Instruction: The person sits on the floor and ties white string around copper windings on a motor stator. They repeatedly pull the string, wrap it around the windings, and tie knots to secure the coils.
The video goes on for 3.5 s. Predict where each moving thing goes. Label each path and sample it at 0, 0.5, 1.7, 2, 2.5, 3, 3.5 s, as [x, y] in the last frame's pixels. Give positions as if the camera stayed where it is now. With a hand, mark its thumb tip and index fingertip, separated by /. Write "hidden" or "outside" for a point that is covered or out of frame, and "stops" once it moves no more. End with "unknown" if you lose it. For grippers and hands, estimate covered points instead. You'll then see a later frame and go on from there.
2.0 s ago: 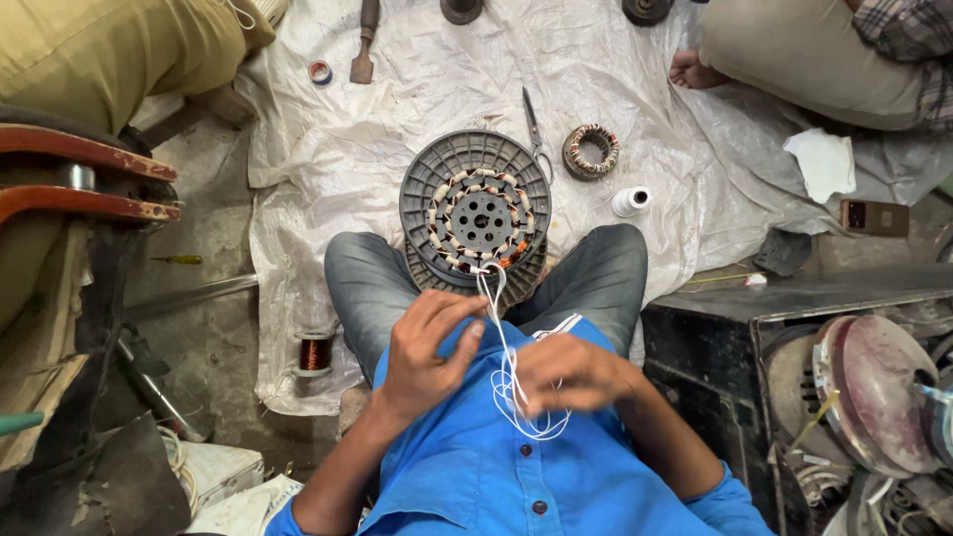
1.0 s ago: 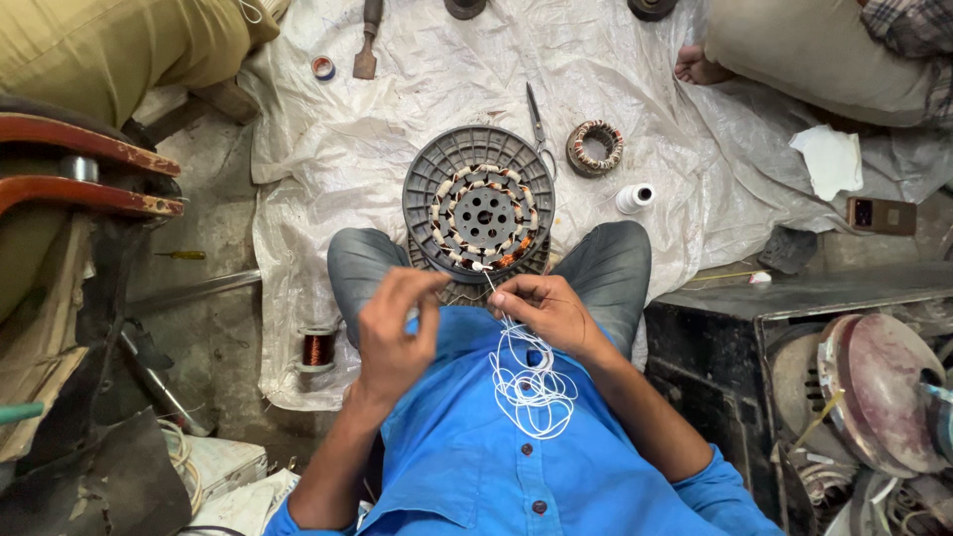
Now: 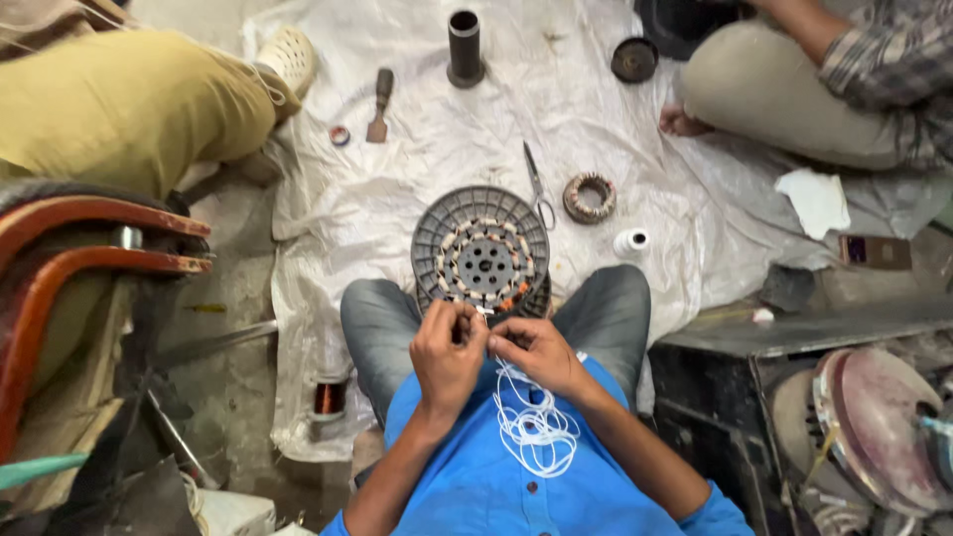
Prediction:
left hand: [478, 314]/[471, 314] [494, 324]/[487, 319] [483, 322]/[480, 305] [487, 324]/[483, 306] [483, 323]/[482, 308] [486, 329]/[492, 310] [487, 325]/[482, 310]
right hand: [493, 340]/[486, 340] [500, 338]/[492, 335] [493, 357]/[486, 356] [489, 366]/[482, 365] [486, 373]/[481, 372] [497, 372]/[489, 371] [496, 371]/[482, 371]

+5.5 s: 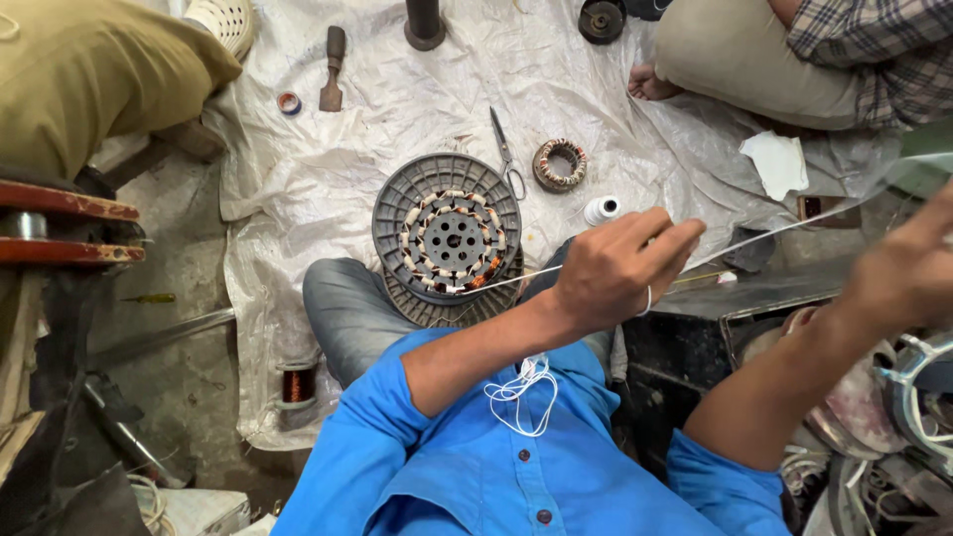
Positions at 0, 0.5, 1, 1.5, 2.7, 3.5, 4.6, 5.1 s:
white string: [573, 290] [520, 376] [506, 375] [501, 376] [490, 381] [489, 383] [503, 370] [456, 334]
left hand: [679, 257]/[685, 239] [497, 355]/[535, 325] [458, 334]/[449, 308] [453, 335]/[450, 325] [423, 318]/[418, 313] [441, 344]/[428, 338] [504, 377]/[496, 366] [494, 401]/[489, 389]
right hand: [938, 192]/[933, 189] [575, 257]/[577, 249] [492, 317]/[496, 301] [486, 316]/[490, 306] [470, 267]/[478, 263] [445, 291]/[445, 272] [528, 369]/[513, 331] [655, 241]/[675, 215]

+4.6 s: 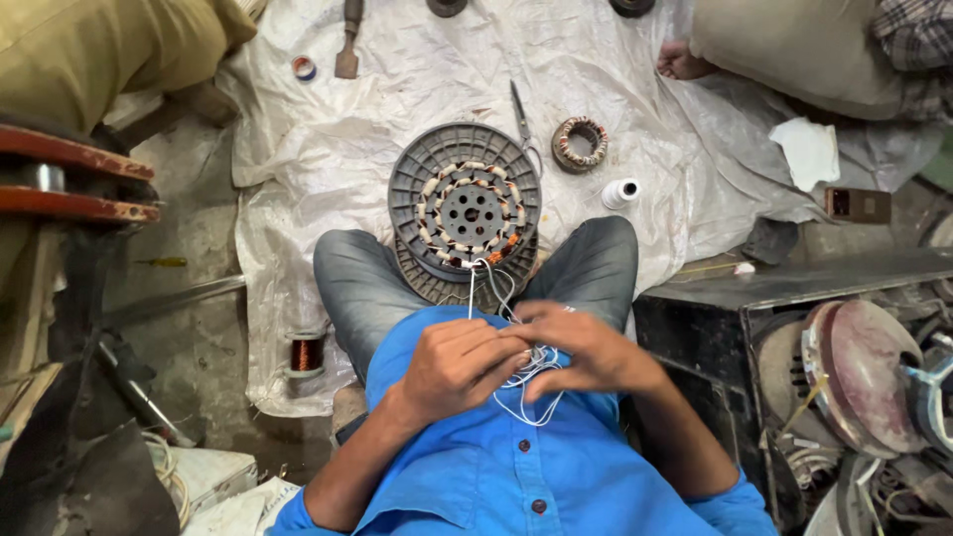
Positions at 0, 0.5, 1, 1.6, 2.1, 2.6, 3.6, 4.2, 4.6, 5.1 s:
white string: [521, 354] [476, 315] [519, 351] [468, 303] [506, 274] [517, 353] [460, 316] [512, 370] [519, 380] [498, 352]
left hand: [524, 362]/[517, 350] [512, 385]/[509, 373] [506, 384]/[504, 366] [514, 382]/[515, 369] [498, 373]/[501, 359] [503, 375]/[500, 361] [516, 383]/[507, 371] [512, 385]/[503, 372] [509, 402]/[506, 386] [550, 457]/[552, 440]
right hand: [546, 354]/[533, 316] [687, 230]/[711, 203] [730, 210]/[726, 210] [468, 271]/[471, 254] [627, 212]/[641, 195] [681, 268]/[671, 277] [544, 381]/[531, 340] [547, 384]/[527, 345] [676, 224]/[689, 208] [476, 296]/[466, 293]

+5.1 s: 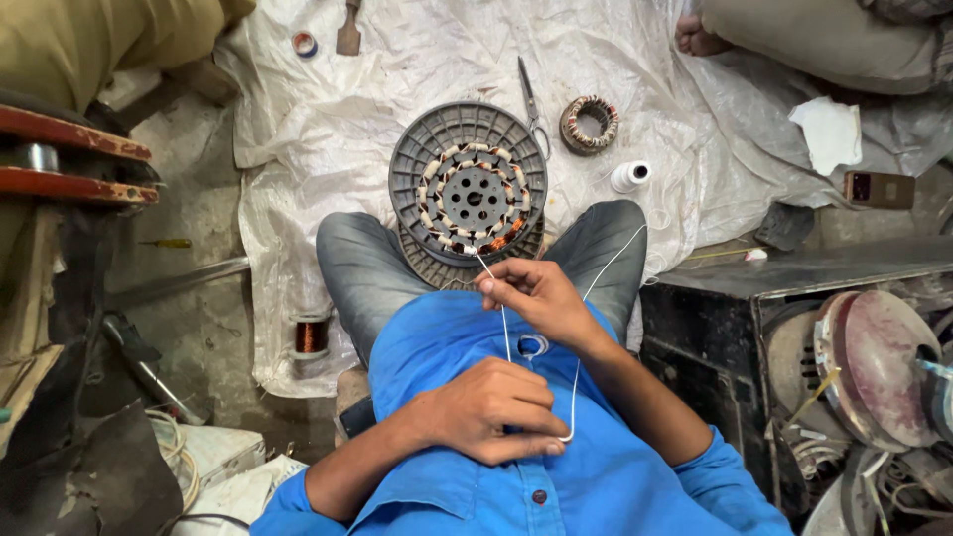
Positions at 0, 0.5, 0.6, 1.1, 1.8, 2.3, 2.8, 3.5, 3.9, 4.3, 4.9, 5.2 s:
white string: [508, 345] [514, 380] [517, 378] [523, 354] [515, 334] [537, 319] [539, 311] [484, 323] [362, 275] [456, 289] [395, 274] [362, 264]
left hand: [559, 455]/[561, 438] [467, 266]/[467, 247] [473, 262]/[473, 244] [471, 262]/[469, 247] [469, 263]/[469, 247] [511, 344]/[510, 328] [529, 363]/[528, 324] [468, 335]/[473, 324] [123, 288]/[130, 285] [454, 329]/[468, 317] [496, 344]/[497, 317] [223, 265]/[235, 263]
right hand: [487, 287]/[476, 284] [475, 295]/[464, 286] [471, 296]/[464, 289] [480, 317]/[473, 307] [507, 337]/[505, 326] [619, 288]/[614, 282] [551, 328]/[553, 314] [501, 324]/[504, 311] [591, 267]/[594, 256] [513, 320]/[516, 305] [515, 329]/[515, 316] [582, 272]/[582, 263]

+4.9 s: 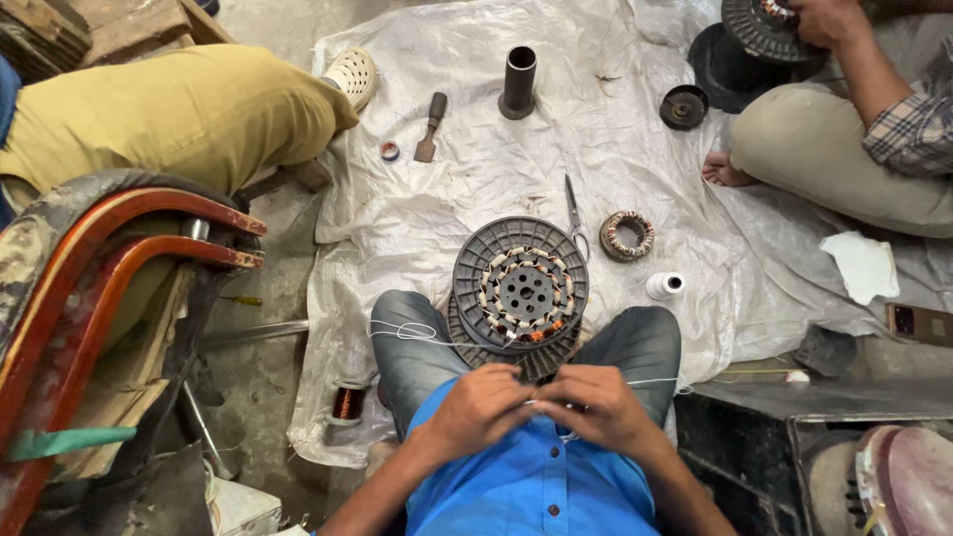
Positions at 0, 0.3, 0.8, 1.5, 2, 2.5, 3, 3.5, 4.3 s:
white string: [439, 344] [412, 331] [433, 345] [429, 335] [457, 359] [470, 379] [433, 323] [448, 336] [437, 325]
left hand: [525, 420]/[527, 394] [299, 321]/[308, 320] [461, 391]/[478, 385] [514, 395]/[524, 382] [451, 412]/[468, 407] [486, 446]/[498, 446] [506, 385]/[509, 355] [519, 386]/[520, 375] [499, 355]/[486, 344]
right hand: [544, 407]/[545, 394] [610, 360]/[610, 352] [556, 385]/[559, 377] [547, 393]/[552, 383] [631, 334]/[634, 324] [733, 303]/[736, 294] [563, 389]/[551, 383] [568, 383]/[568, 371] [556, 324]/[555, 316]

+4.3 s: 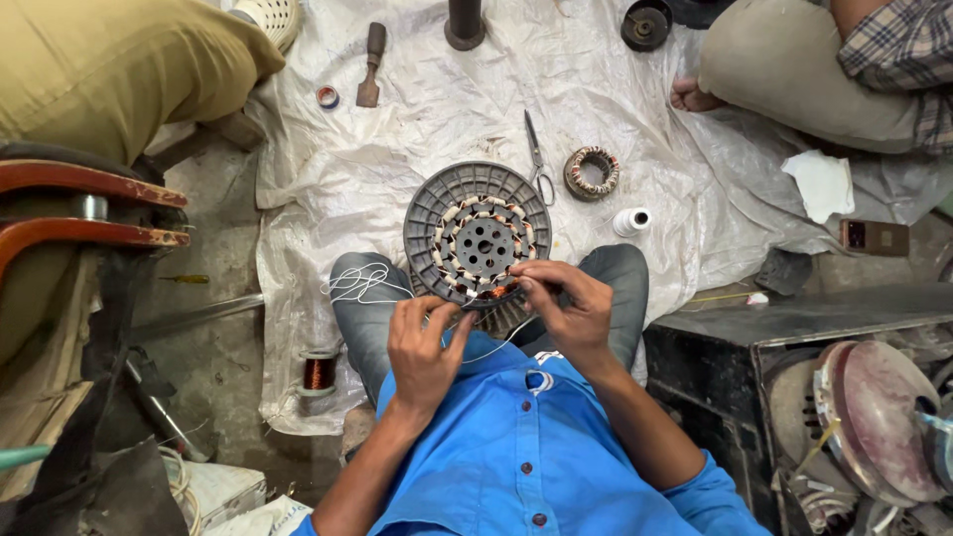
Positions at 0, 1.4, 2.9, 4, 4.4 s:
white string: [399, 293] [389, 300] [426, 317] [456, 311] [453, 344]
left hand: [470, 318]/[454, 308] [464, 320]/[471, 309] [531, 368]/[531, 355] [525, 386]/[518, 373] [533, 392]/[522, 383]
right hand: [527, 281]/[526, 273] [491, 268]/[492, 262] [738, 247]/[732, 246] [584, 345]/[568, 331] [591, 335]/[582, 297]

